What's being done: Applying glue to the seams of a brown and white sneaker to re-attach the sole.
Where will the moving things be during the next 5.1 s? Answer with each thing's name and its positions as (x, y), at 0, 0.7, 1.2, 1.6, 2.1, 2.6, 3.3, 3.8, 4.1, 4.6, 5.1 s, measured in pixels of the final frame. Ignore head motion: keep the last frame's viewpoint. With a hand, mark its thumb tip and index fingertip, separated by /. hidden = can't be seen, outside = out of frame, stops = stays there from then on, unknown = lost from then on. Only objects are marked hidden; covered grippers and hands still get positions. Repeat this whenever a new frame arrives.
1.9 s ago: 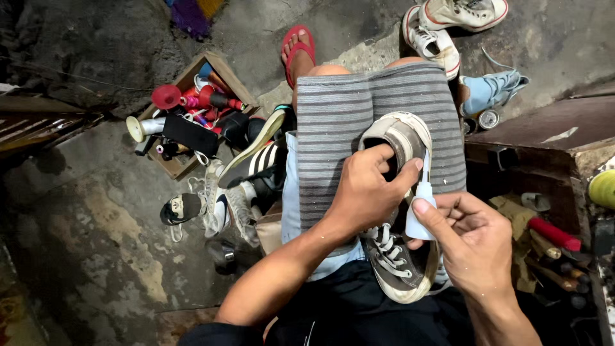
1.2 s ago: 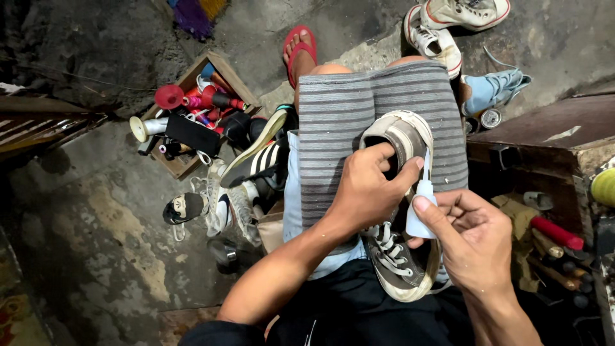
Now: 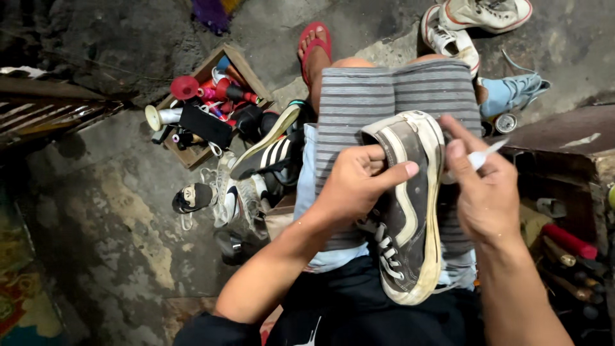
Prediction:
small white glue bottle: (473, 161) (457, 179) (461, 183) (462, 175) (473, 161) (477, 163) (473, 187) (473, 187) (498, 164) (470, 260) (440, 246)
left hand: (415, 168)/(419, 160) (411, 163)/(382, 177) (413, 165)/(409, 174) (415, 165)/(373, 171) (417, 165)/(397, 177) (420, 169)/(385, 179) (420, 169)/(412, 177) (420, 168)/(420, 169) (433, 191)/(421, 194) (436, 195)/(400, 205) (433, 186)/(404, 196)
right hand: (452, 143)/(449, 121) (430, 148)/(440, 129) (429, 152)/(440, 130) (432, 140)/(439, 128) (430, 134)/(431, 142) (433, 143)/(438, 135) (434, 176)/(440, 141) (435, 164)/(444, 144) (472, 143)/(468, 145) (469, 272)/(460, 242) (437, 253)/(432, 237)

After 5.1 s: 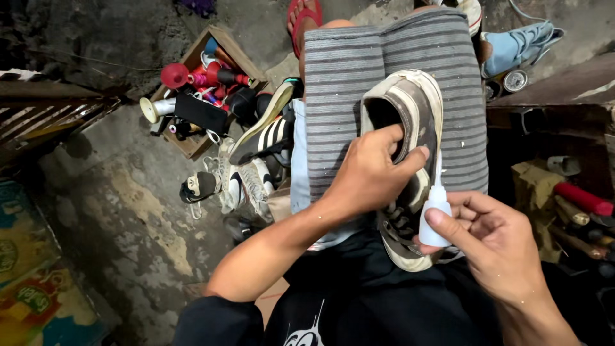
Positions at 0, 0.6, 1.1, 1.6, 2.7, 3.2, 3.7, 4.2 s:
brown and white sneaker: (409, 167) (408, 157) (408, 160) (408, 164) (395, 184) (405, 185) (411, 203) (471, 226)
small white glue bottle: (435, 213) (432, 203) (424, 201) (426, 204) (462, 157) (465, 159) (472, 181) (544, 226)
left hand: (423, 150)/(394, 164) (423, 147)/(394, 163) (421, 148)/(395, 163) (423, 148)/(397, 166) (407, 163)/(374, 178) (408, 159)/(396, 174) (420, 162)/(410, 172) (592, 237)/(602, 215)
right hand: (432, 220)/(427, 205) (427, 204)/(424, 196) (424, 195)/(425, 196) (426, 196)/(426, 201) (428, 141)/(429, 131) (427, 140)/(434, 128) (426, 182)/(432, 147) (487, 232)/(498, 228)

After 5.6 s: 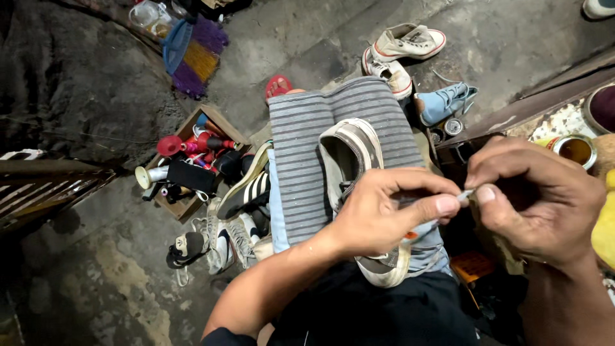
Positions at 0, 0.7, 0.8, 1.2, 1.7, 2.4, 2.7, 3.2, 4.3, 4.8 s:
brown and white sneaker: (356, 183) (356, 183) (356, 183) (356, 183) (356, 183) (356, 183) (356, 183) (368, 189) (343, 171) (346, 163)
small white glue bottle: (423, 219) (400, 213) (400, 213) (402, 197) (392, 185) (397, 176) (415, 177) (445, 200) (446, 218) (422, 218)
left hand: (454, 205)/(460, 199) (426, 181)/(433, 183) (427, 183)/(433, 184) (433, 183)/(435, 181) (411, 173)/(414, 168) (405, 155)/(404, 147) (421, 157)/(421, 149) (389, 181)/(349, 162) (375, 180)/(362, 196) (376, 176)/(366, 198)
right hand: (477, 183)/(478, 185) (453, 165)/(455, 156) (450, 167)/(452, 158) (450, 166)/(455, 165) (451, 154)/(451, 125) (454, 173)/(477, 173) (459, 164)/(456, 172) (440, 208)/(435, 186) (438, 228)/(441, 193) (414, 226)/(425, 208)

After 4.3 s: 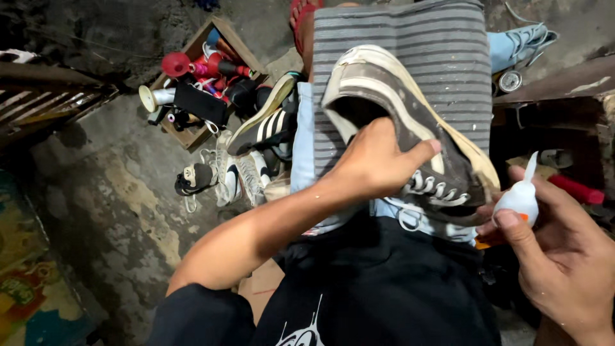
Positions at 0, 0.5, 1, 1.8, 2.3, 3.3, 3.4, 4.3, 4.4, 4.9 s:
small white glue bottle: (517, 202) (481, 196) (482, 190) (491, 196) (465, 194) (457, 192) (457, 192) (460, 194) (463, 195) (536, 198)
left hand: (437, 144)/(411, 160) (437, 138)/(415, 162) (437, 137)/(412, 157) (437, 141)/(398, 164) (437, 141)/(398, 167) (437, 141)/(428, 149) (436, 141)/(425, 154) (437, 140)/(419, 158) (438, 141)/(408, 167) (427, 155)/(431, 143)
right hand: (504, 213)/(515, 170) (468, 203)/(487, 184) (470, 195)/(492, 173) (500, 203)/(494, 183) (466, 203)/(467, 191) (459, 196)/(460, 187) (458, 195)/(460, 189) (462, 196)/(463, 190) (466, 199)/(465, 193) (553, 214)/(539, 188)

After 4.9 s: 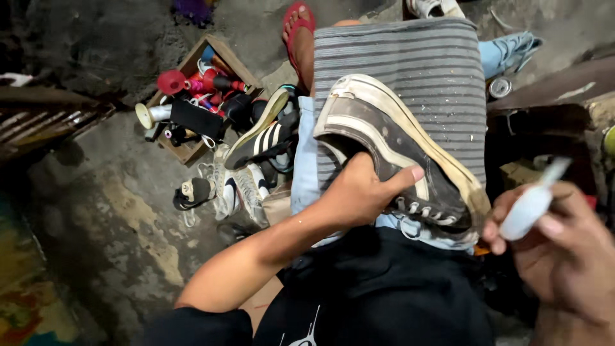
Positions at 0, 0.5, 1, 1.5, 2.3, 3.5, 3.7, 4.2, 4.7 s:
brown and white sneaker: (399, 154) (393, 158) (392, 160) (393, 162) (396, 128) (407, 117) stops
small white glue bottle: (527, 210) (465, 156) (468, 163) (463, 154) outside (479, 180) stops
left hand: (418, 170)/(422, 157) (407, 180)/(407, 163) (411, 182)/(413, 157) (413, 180)/(417, 156) (412, 144)/(412, 131) (440, 133)/(443, 133) (440, 133)/(443, 136) stops
right hand: (544, 226)/(530, 200) (429, 159)/(422, 137) (428, 167)/(423, 145) (413, 152)/(423, 153) outside (474, 184)/(468, 180) (473, 181)/(468, 178) (471, 178)/(469, 174) (470, 180)/(468, 173)

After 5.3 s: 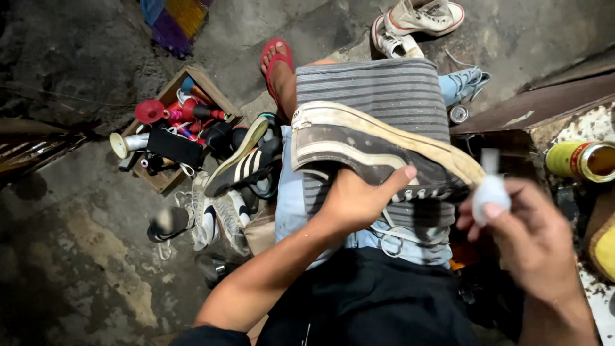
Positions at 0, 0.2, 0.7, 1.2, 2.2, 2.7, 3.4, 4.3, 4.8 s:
brown and white sneaker: (382, 152) (380, 155) (379, 156) (380, 161) (380, 166) (381, 166) (389, 161) (404, 168) (400, 170)
small white glue bottle: (490, 196) (506, 146) (449, 142) (452, 150) (451, 155) (451, 156) (460, 153) (583, 196) (474, 224)
left hand: (409, 169)/(404, 160) (405, 178)/(398, 156) (408, 176)/(409, 148) (409, 186)/(409, 158) (407, 191)/(409, 161) (409, 192)/(410, 165) (404, 182)/(404, 157) (417, 237)/(433, 190) (422, 236)/(440, 192)
right hand: (487, 209)/(482, 198) (473, 153)/(480, 137) (413, 153)/(412, 151) (416, 160)/(411, 150) (413, 166)/(408, 155) (410, 163)/(408, 158) (430, 169)/(412, 146) (535, 171)/(547, 158) (438, 217)/(443, 172)

